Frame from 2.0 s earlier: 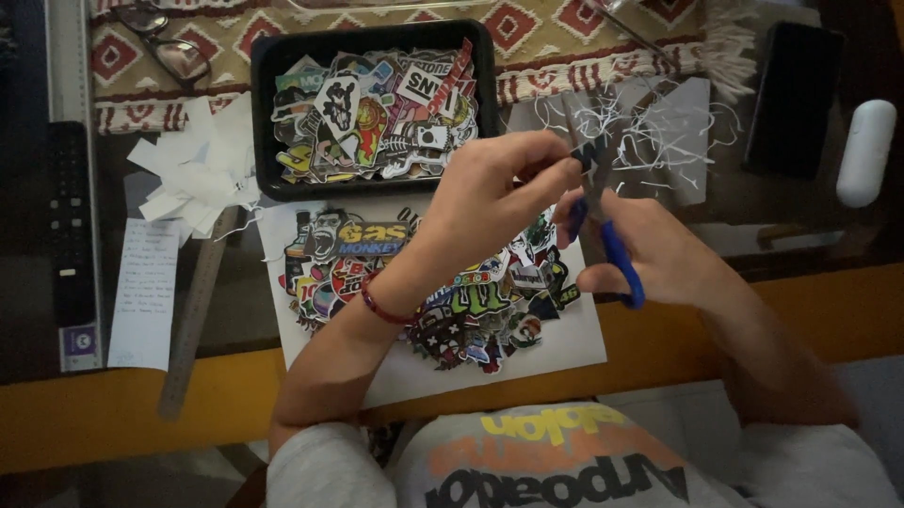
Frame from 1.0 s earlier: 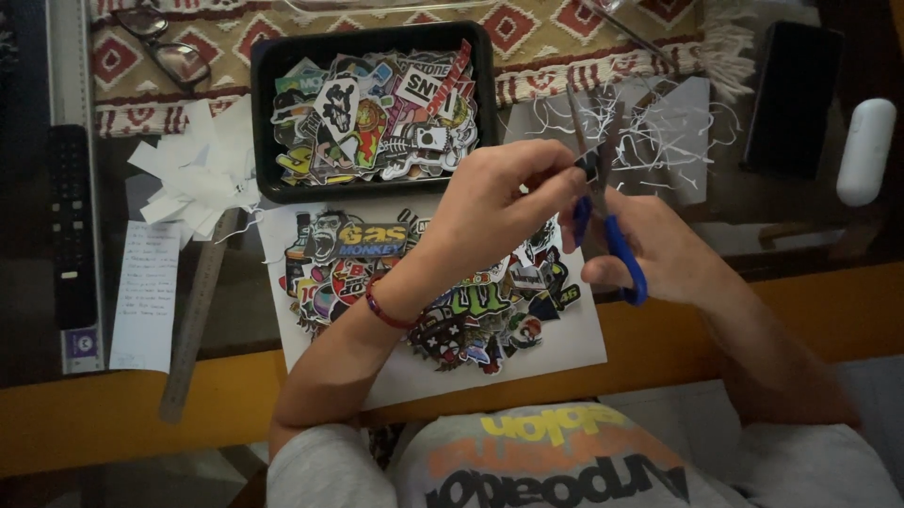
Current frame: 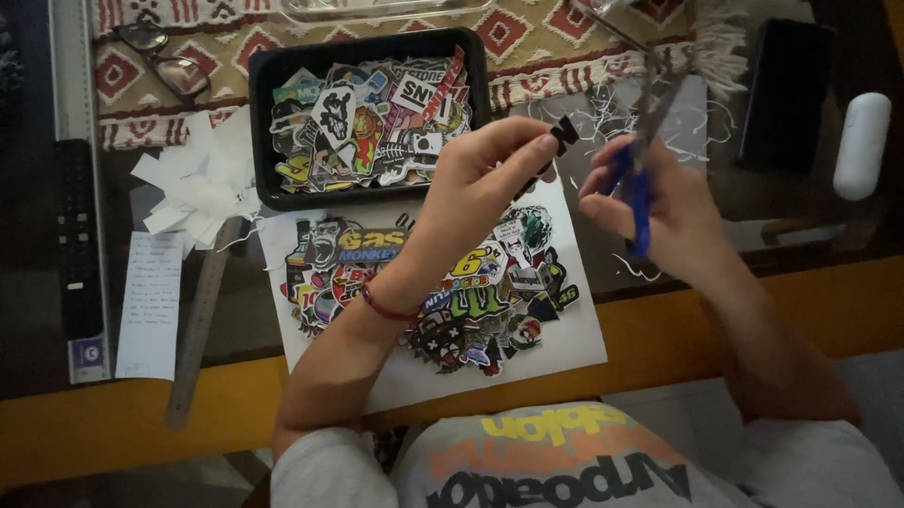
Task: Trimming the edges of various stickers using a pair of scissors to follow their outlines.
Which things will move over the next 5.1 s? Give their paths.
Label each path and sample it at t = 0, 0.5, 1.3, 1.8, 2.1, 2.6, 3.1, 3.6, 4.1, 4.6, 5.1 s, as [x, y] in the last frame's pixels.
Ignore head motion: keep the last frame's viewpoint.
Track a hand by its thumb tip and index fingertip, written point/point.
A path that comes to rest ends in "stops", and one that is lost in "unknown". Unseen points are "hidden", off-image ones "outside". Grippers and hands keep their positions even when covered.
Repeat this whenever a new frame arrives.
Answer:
blue-handled scissors: [638, 155] [655, 148] [622, 167] [526, 187] [547, 172] [591, 172] [588, 210] [593, 204] [594, 201] [603, 211] [588, 217]
black MOTUL lettering sticker: [554, 148] [555, 168] [453, 231] hidden hidden hidden [431, 276] [431, 276] [431, 276] [431, 276] hidden
white sticker with black cartoon figure: [333, 113] [333, 113] [333, 113] [333, 113] [333, 113] [333, 113] [333, 113] [333, 113] [367, 159] [402, 207] [439, 258]
left hand: [546, 143]/[565, 143] [552, 146]/[552, 136] [447, 238]/[445, 226] [480, 302]/[480, 265] [500, 332]/[502, 276] [455, 296]/[466, 257] [321, 110]/[298, 78] [342, 126]/[321, 101] [335, 127]/[330, 105] [380, 176]/[384, 175] [435, 208]/[410, 232]
right hand: [577, 205]/[593, 159] [591, 201]/[602, 165] [658, 146]/[586, 152] [541, 171]/[485, 189] [567, 161]/[513, 178] [583, 175]/[567, 163] [544, 227]/[549, 219] [543, 221]/[559, 210] [545, 210]/[556, 208] [554, 222]/[565, 214] [549, 240]/[559, 218]

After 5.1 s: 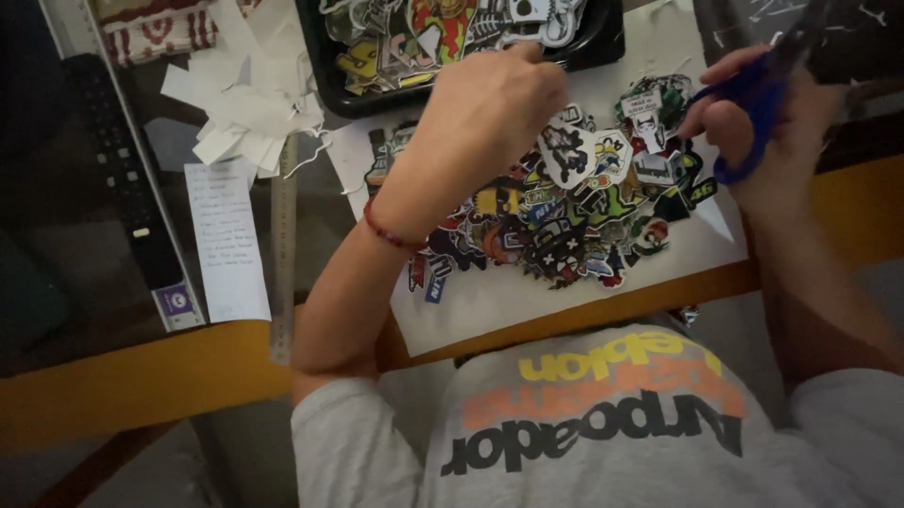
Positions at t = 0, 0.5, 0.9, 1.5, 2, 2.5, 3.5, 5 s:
blue-handled scissors: [777, 68] [769, 66] [783, 69] [786, 71] [785, 71] [778, 72] [774, 72] [651, 157]
red and green patterned sticker: [442, 24] [442, 24] [442, 24] [466, 18] [443, 3] [447, 18] [483, 32] [609, 81]
left hand: [549, 85]/[520, 120] [556, 158]/[567, 160] [453, 35]/outside outside outside outside [473, 11]/outside [592, 40]/[592, 59]
right hand: [714, 108]/[720, 78] [718, 136]/[687, 84] [726, 128]/[701, 85] [725, 129]/[700, 87] [724, 129]/[700, 87] [719, 130]/[698, 88] [714, 132]/[692, 91] [612, 234]/[598, 173]

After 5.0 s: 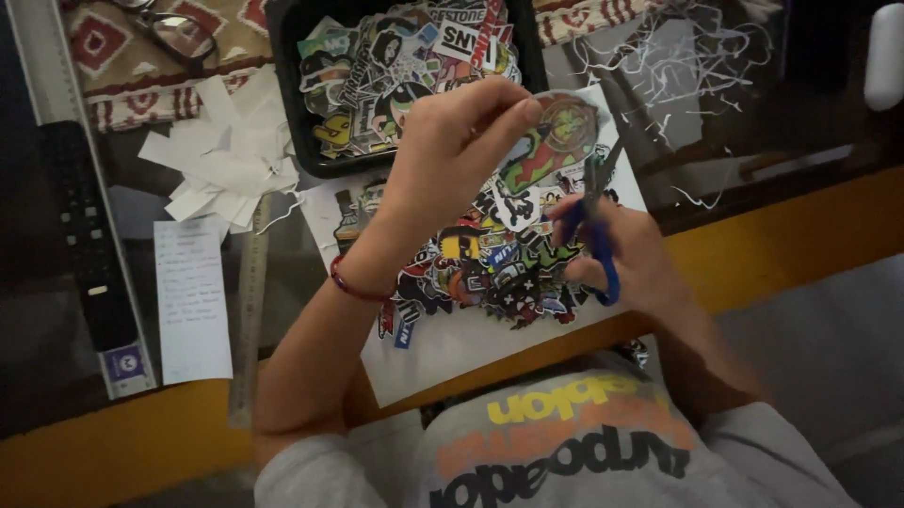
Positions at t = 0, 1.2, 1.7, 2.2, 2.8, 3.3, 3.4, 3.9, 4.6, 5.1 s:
blue-handled scissors: [590, 205] [595, 213] [595, 214] [599, 217] [598, 225] [602, 224] [603, 226] [606, 233] [610, 238] [622, 242]
red and green patterned sticker: [551, 141] [568, 121] [572, 126] [572, 127] [579, 144] [587, 151] [590, 153] [592, 164] [602, 175] [614, 185]
left hand: [535, 111]/[536, 126] [561, 134]/[551, 156] [569, 139]/[578, 158] [566, 141]/[578, 148] [579, 148]/[579, 173] [584, 157]/[582, 182] [589, 163]/[577, 186] [592, 168]/[587, 191] [599, 179]/[562, 209] [611, 186]/[590, 220]
right hand: [566, 269]/[549, 221] [577, 289]/[550, 233] [576, 288]/[553, 234] [584, 289]/[563, 250] [581, 293]/[561, 256] [580, 291]/[564, 257] [581, 293]/[561, 250] [588, 296]/[563, 247] [587, 292]/[569, 248] [603, 296]/[565, 236]

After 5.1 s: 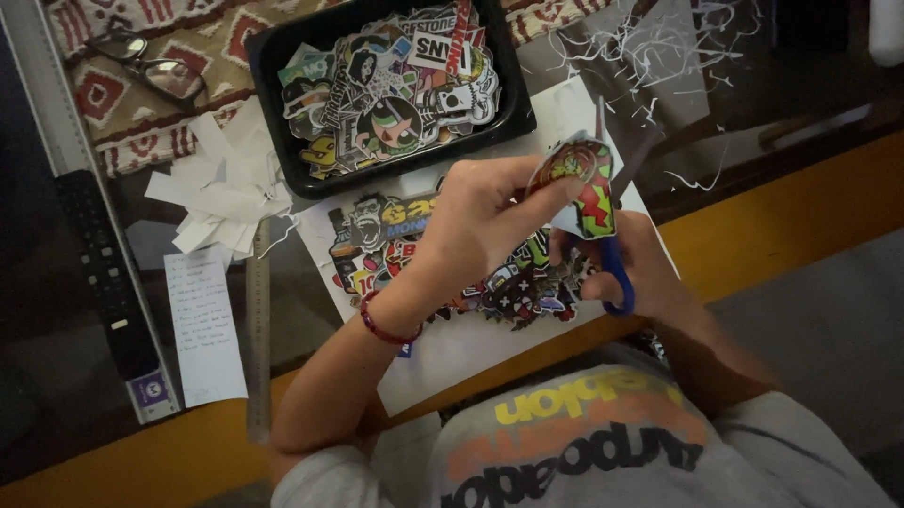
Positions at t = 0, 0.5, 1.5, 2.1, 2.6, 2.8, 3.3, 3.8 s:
blue-handled scissors: [607, 237] [610, 240] [608, 228] [608, 230] [603, 227] [595, 228] stops
red and green patterned sticker: [583, 183] [588, 184] [578, 196] [577, 205] [569, 198] [552, 191] [556, 198] [554, 201]
left hand: [578, 185]/[564, 220] [578, 188]/[554, 221] [565, 198]/[556, 218] [562, 203]/[554, 227] [562, 205]/[562, 203] [558, 187]/[564, 192] stops
right hand: [590, 294]/[553, 234] [586, 289]/[562, 242] [578, 301]/[583, 257] [584, 307]/[582, 260] [583, 303]/[582, 265] [575, 308]/[571, 268] [575, 317]/[550, 261] [575, 315]/[552, 261]

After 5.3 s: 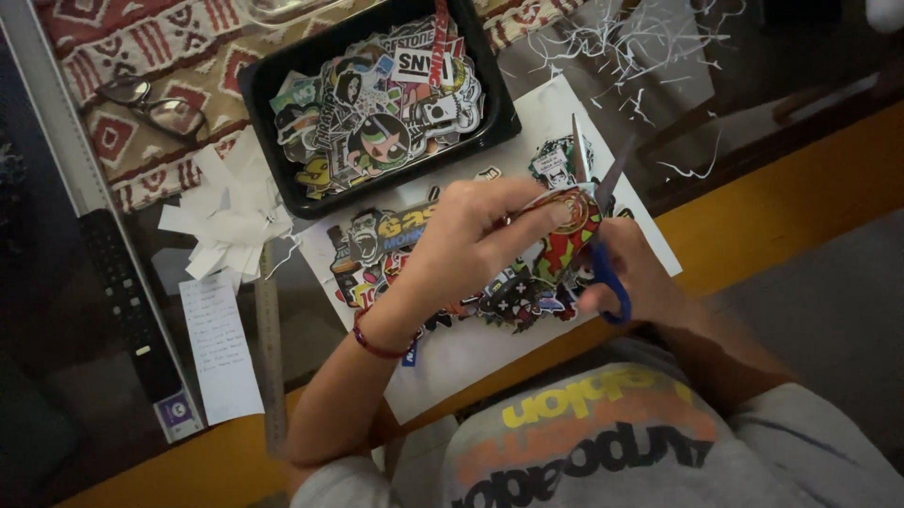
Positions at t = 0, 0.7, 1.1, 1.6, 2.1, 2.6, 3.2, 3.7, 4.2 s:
blue-handled scissors: [597, 226] [601, 229] [595, 241] [590, 241] [601, 239] [606, 239] [612, 236] [595, 225] [585, 228]
red and green patterned sticker: [565, 229] [578, 230] [549, 238] [546, 240] [572, 238] [591, 237] [595, 231] [548, 184] [542, 184]
left hand: [557, 205]/[561, 215] [560, 211]/[557, 234] [554, 214]/[547, 237] [554, 219]/[526, 240] [561, 217]/[556, 238] [572, 220]/[564, 249] [583, 236]/[580, 245] [531, 180]/[530, 176] [523, 173]/[528, 178]
right hand: [573, 322]/[568, 272] [590, 310]/[557, 250] [582, 334]/[557, 270] [583, 337]/[579, 278] [581, 331]/[561, 276] [589, 324]/[555, 241] [590, 322]/[566, 239] [574, 317]/[551, 259] [579, 317]/[543, 262]

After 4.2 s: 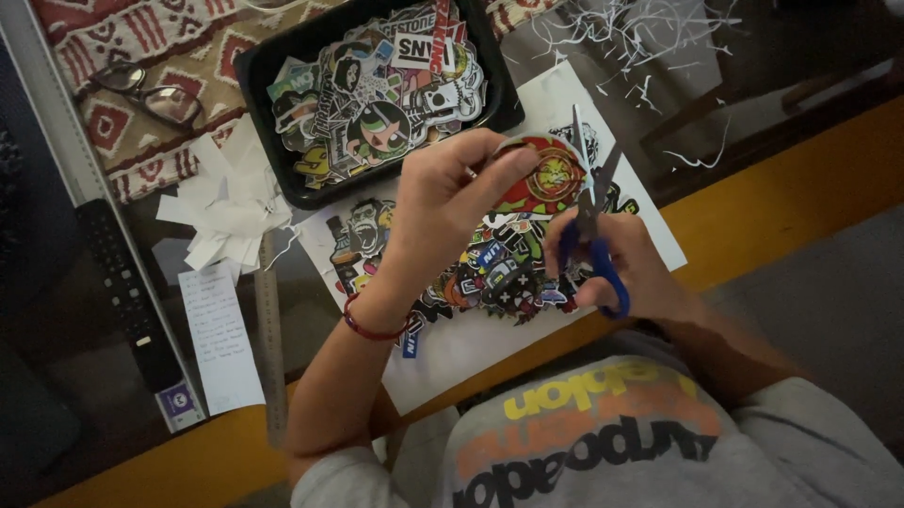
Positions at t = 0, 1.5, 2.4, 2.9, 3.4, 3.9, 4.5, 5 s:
red and green patterned sticker: [544, 175] [548, 188] [558, 191] [541, 184] stops
left hand: [524, 163]/[530, 169] [541, 180]/[535, 172] [546, 187]/[545, 183] [538, 180]/[534, 175] stops
right hand: [579, 311]/[544, 254] [584, 320]/[541, 259] [591, 318]/[556, 262] [595, 326]/[565, 269] [587, 323]/[568, 274] [591, 325]/[550, 261] stops

